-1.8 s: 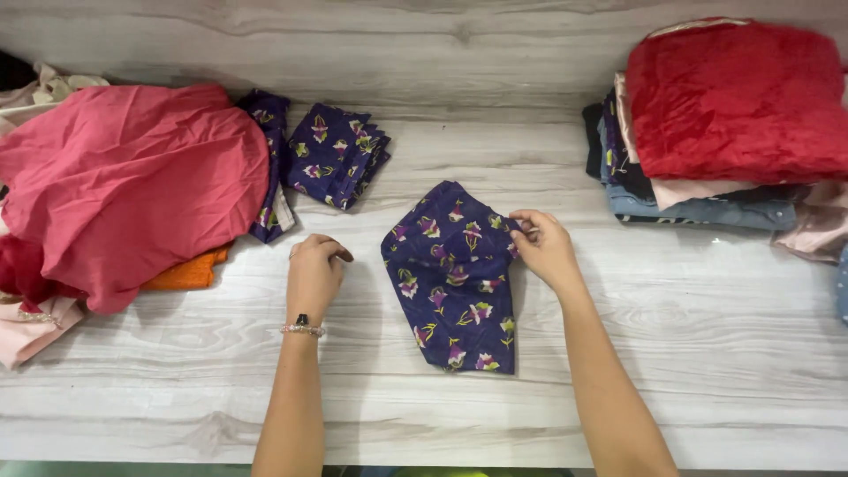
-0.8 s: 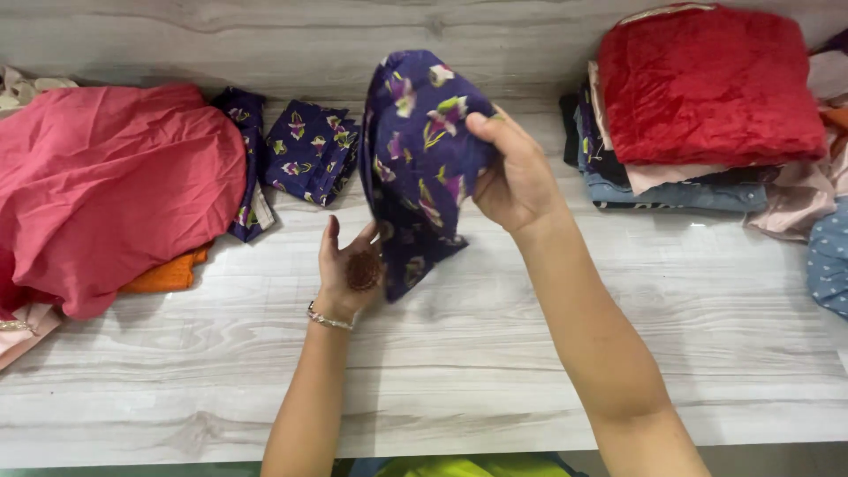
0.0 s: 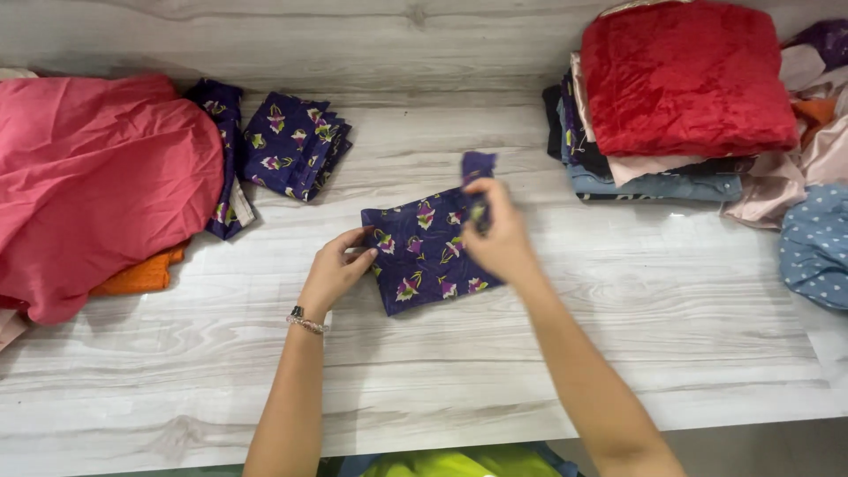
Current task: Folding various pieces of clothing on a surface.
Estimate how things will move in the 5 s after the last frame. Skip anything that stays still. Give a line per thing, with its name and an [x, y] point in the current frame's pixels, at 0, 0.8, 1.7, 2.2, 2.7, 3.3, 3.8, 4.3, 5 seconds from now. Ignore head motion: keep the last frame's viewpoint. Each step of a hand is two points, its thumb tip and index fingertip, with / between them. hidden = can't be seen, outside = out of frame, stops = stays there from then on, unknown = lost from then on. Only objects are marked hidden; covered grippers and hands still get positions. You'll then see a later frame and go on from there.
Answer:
purple floral cloth: [431, 245] [442, 236] [711, 59] [722, 58] stops
purple floral cloth: [294, 146] [294, 146] [294, 146] [298, 148] [421, 184] [419, 190] [443, 233] [413, 246] [436, 221]
left hand: [375, 254]/[372, 227] [397, 253]/[375, 195] [641, 118]/[624, 58] [341, 175]/[305, 148] [354, 168]/[376, 180] [298, 147]/[287, 118] [142, 134]/[164, 172] [227, 211]/[200, 186] [260, 233]/[255, 222]
right hand: [467, 228]/[473, 190] [482, 246]/[472, 221] [679, 106]/[701, 76] [516, 185]/[512, 170] [458, 192]/[471, 158] [544, 171]/[543, 170] [704, 168]/[701, 165] [613, 233]/[620, 213] [677, 167]/[665, 169]

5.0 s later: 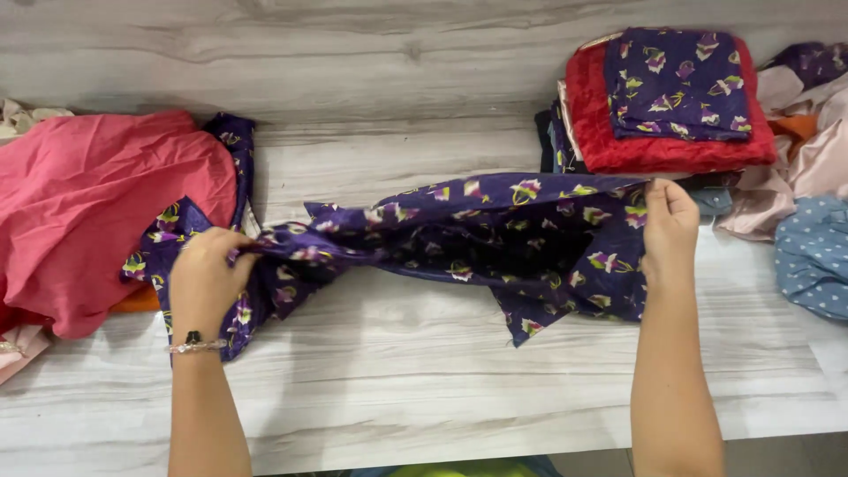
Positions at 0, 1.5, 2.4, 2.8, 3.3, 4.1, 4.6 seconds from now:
purple floral cloth: [417, 241] [410, 206] [403, 274] [407, 278] [407, 276] [413, 285] [423, 288]
left hand: [257, 256]/[253, 247] [273, 263]/[259, 249] [416, 298]/[391, 271] [397, 266]/[395, 248] [425, 284]/[419, 240] [410, 259]/[401, 245] [429, 259]/[435, 223]
right hand: [648, 185]/[637, 187] [595, 206]/[598, 189] [485, 334]/[436, 323] [499, 338]/[452, 292] [524, 218]/[514, 210] [480, 244]/[479, 231] [454, 264]/[449, 250]

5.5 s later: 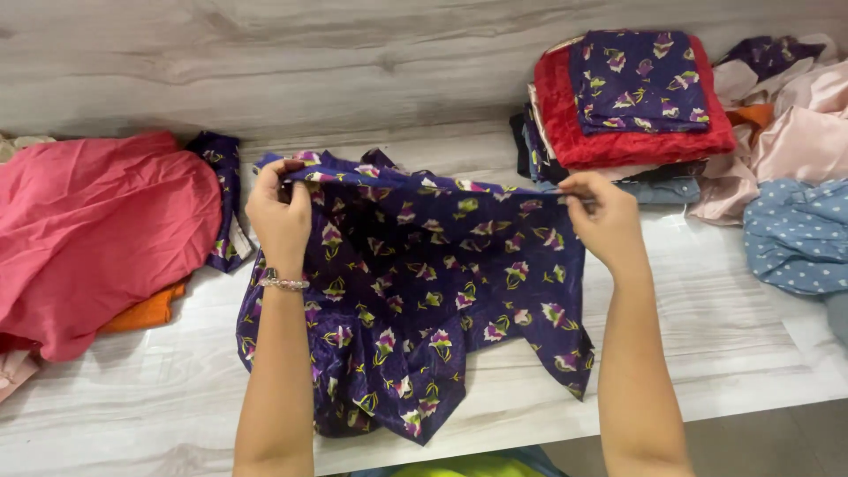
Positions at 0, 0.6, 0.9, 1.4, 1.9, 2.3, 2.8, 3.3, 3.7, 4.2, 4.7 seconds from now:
purple floral cloth: [417, 272] [416, 289] [413, 291] [412, 291] [414, 290] [415, 292] [416, 291] [415, 281] [459, 230] [422, 206] [410, 231]
left hand: [300, 177]/[301, 165] [423, 292]/[427, 276] [415, 287]/[409, 260] [389, 271]/[360, 233] [391, 282]/[379, 286] [391, 282]/[383, 291] [404, 286]/[409, 302] [426, 285]/[443, 266] [393, 367]/[367, 350] [209, 305]/[203, 275] [183, 290]/[171, 282]
right hand: [571, 204]/[565, 190] [428, 280]/[428, 240] [430, 261]/[430, 252] [439, 251]/[440, 237] [396, 268]/[401, 260] [402, 260]/[414, 265] [398, 277]/[400, 278] [452, 173]/[448, 178] [616, 20]/[612, 24] [726, 121]/[720, 122] [668, 185]/[674, 176]

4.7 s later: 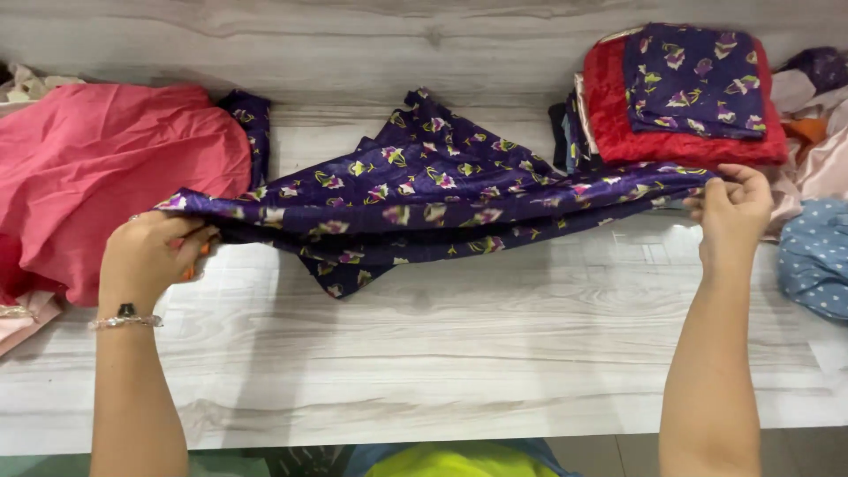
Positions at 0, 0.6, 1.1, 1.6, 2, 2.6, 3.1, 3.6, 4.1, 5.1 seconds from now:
purple floral cloth: [437, 199] [427, 201] [436, 198] [431, 203] [459, 202] [436, 226] [421, 242] [434, 229] stops
left hand: [210, 234]/[199, 226] [226, 210]/[218, 184] [262, 209]/[260, 175] [237, 241]/[232, 206] [337, 229]/[327, 215] [184, 273]/[195, 253] [360, 416]/[394, 373] [444, 293]/[443, 282] [477, 235]/[477, 231] [451, 231]/[447, 224]
right hand: [708, 177]/[716, 169] [487, 234]/[480, 225] [387, 239]/[384, 221] [418, 231]/[407, 217] [328, 271]/[344, 212] [488, 260]/[474, 244] [489, 232]/[483, 211] [460, 233]/[456, 225] [493, 218]/[497, 211] [460, 224]/[455, 215]

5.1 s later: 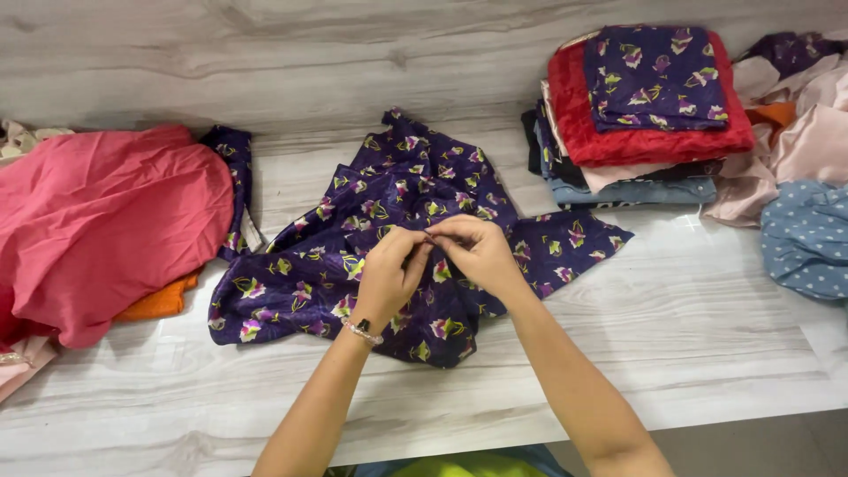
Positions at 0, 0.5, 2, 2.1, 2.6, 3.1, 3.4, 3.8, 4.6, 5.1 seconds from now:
purple floral cloth: [411, 245] [410, 245] [467, 251] [471, 246] [364, 239] [424, 228] [357, 179] [404, 225] [388, 201] [373, 279]
left hand: [429, 247]/[425, 240] [428, 245]/[415, 211] [328, 312]/[314, 301] [302, 282]/[288, 270] [113, 254]/[57, 243] [298, 257]/[296, 225] [264, 227]/[243, 171] [104, 233]/[40, 103] unknown
right hand: [439, 239]/[433, 231] [443, 258]/[439, 244] [762, 216]/[761, 215] [734, 220]/[732, 222] [534, 269]/[547, 242] [517, 222]/[500, 198] [571, 213]/[547, 152] [688, 118]/[659, 68] [674, 175]/[688, 134] [640, 340]/[611, 315]

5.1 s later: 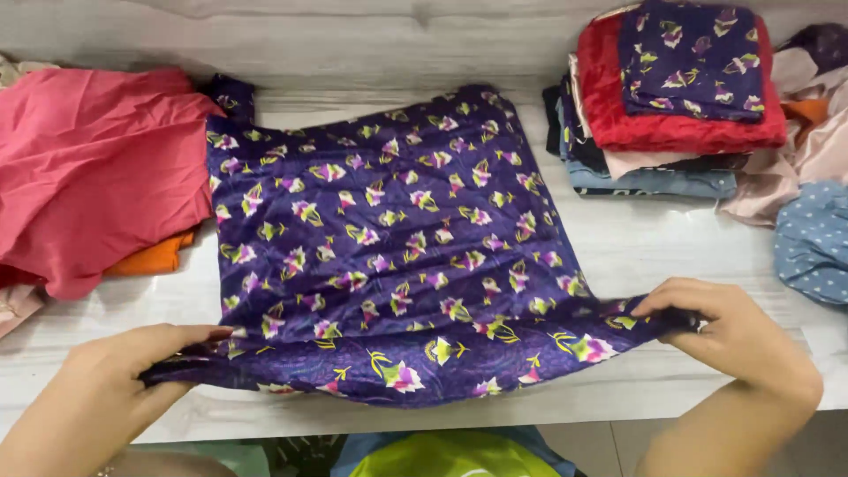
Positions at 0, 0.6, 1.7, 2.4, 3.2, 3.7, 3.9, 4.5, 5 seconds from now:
purple floral cloth: [391, 252] [419, 258] [413, 250] [417, 256] [415, 258] [403, 245] [408, 242] [414, 235] [482, 191]
left hand: [191, 373]/[215, 329] [272, 198]/[263, 163] [248, 314]/[226, 284] [303, 402]/[301, 310] [317, 254]/[341, 238] [308, 234]/[289, 207] [272, 248]/[252, 210] [262, 278]/[242, 236] [546, 211]/[528, 142]
right hand: [666, 336]/[639, 308] [559, 169]/[568, 156] [471, 329]/[466, 322] [533, 341]/[498, 316] [518, 225]/[509, 217] [478, 203]/[473, 172] [388, 274]/[391, 226] [365, 296]/[371, 247] [604, 157]/[557, 153]

